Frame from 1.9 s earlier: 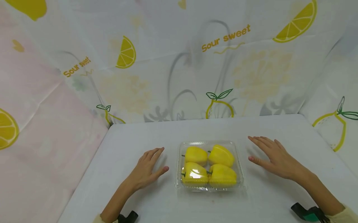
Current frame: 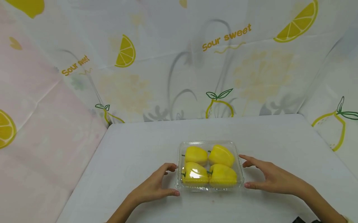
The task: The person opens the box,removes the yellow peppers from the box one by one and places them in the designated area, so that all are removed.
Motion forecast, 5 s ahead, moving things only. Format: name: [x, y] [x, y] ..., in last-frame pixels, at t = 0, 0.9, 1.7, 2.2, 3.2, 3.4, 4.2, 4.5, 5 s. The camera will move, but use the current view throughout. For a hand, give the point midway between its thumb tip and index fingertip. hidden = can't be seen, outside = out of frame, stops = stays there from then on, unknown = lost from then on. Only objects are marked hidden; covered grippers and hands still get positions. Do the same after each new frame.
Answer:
right hand: [239, 171] [238, 171] [238, 171] [238, 171] [242, 183] [243, 186] [242, 192] [243, 191] [244, 188]

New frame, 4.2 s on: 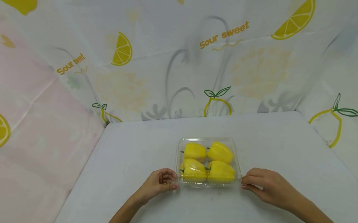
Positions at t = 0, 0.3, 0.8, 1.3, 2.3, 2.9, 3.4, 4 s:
clear plastic clamshell box: [209, 164] [208, 163] [208, 163] [208, 162] [208, 156] [207, 152] stops
right hand: [240, 190] [241, 189] [242, 185] [245, 170] [237, 121] [230, 112] [225, 116] [223, 121]

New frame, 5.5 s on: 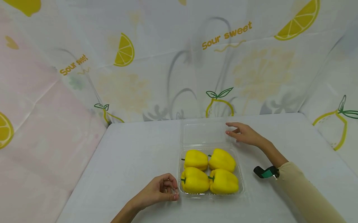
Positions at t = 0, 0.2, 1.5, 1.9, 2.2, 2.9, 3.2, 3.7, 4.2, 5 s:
right hand: [224, 129] [224, 129] [231, 132] [231, 136] [229, 140] [228, 150] [227, 154] [226, 163] [224, 172] [220, 181]

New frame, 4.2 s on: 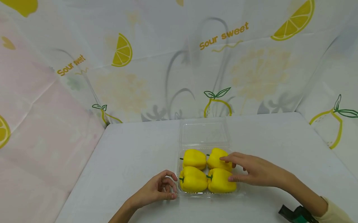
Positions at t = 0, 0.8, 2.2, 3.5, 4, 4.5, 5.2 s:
yellow bell pepper: [222, 181] [222, 181] [222, 180] [222, 178] [223, 176] [232, 166] [243, 154]
right hand: [222, 172] [218, 180] [217, 181] [220, 174] [224, 172] [232, 163] [243, 152]

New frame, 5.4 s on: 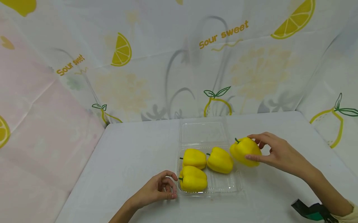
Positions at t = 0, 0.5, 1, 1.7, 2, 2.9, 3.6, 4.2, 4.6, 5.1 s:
right hand: [245, 149] [250, 145] [251, 147] [250, 149] [251, 150] [248, 147] [232, 157] [222, 165] [218, 169] [209, 175]

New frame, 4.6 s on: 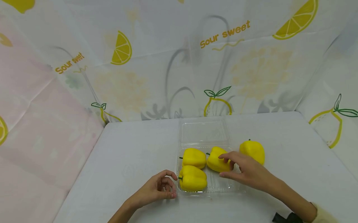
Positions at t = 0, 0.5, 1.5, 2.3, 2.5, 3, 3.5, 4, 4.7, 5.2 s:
yellow bell pepper: [193, 178] [193, 178] [193, 178] [193, 178] [193, 178] [193, 178] [193, 178] [193, 176] [200, 173] [209, 168]
right hand: [218, 169] [210, 175] [197, 178] [191, 179] [190, 179] [189, 179] [190, 179] [191, 175] [198, 174] [206, 168]

